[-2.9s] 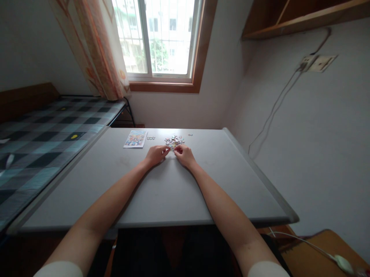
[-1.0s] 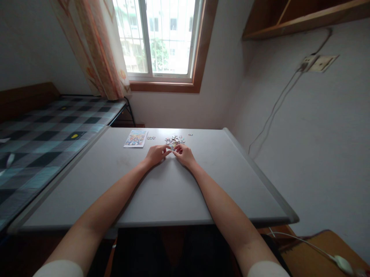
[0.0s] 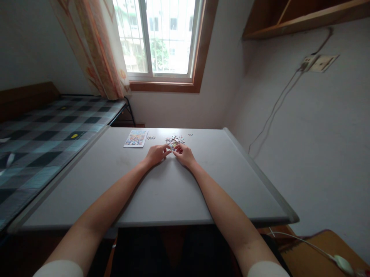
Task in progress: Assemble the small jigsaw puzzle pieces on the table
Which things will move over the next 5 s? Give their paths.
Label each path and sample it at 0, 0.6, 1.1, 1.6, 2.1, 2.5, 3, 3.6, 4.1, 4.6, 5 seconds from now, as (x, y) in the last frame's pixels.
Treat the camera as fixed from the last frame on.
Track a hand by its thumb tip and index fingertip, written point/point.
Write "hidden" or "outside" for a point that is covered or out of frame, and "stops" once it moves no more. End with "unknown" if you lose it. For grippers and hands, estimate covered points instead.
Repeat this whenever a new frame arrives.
small jigsaw puzzle piece: (173, 149) (173, 149) (172, 149) (172, 149) (173, 148) (173, 148) (172, 148) (172, 149) (172, 149) (171, 149) (164, 144)
left hand: (172, 151)/(170, 150) (171, 151)/(170, 150) (169, 151)/(171, 150) (170, 149)/(170, 149) (170, 149)/(170, 149) (170, 149)/(170, 149) (170, 149)/(170, 149) (170, 150)/(171, 150) (169, 150)/(170, 150) (170, 149)/(170, 149) (163, 145)/(164, 145)

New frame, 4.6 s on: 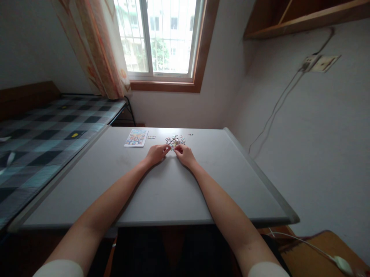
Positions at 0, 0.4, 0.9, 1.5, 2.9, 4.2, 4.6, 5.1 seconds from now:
small jigsaw puzzle piece: (172, 148) (164, 143) (159, 144) (159, 142) (159, 139) stops
left hand: (170, 149)/(170, 149) (164, 145)/(164, 145) (158, 145)/(157, 146) (165, 147)/(161, 146) (167, 146)/(161, 140) stops

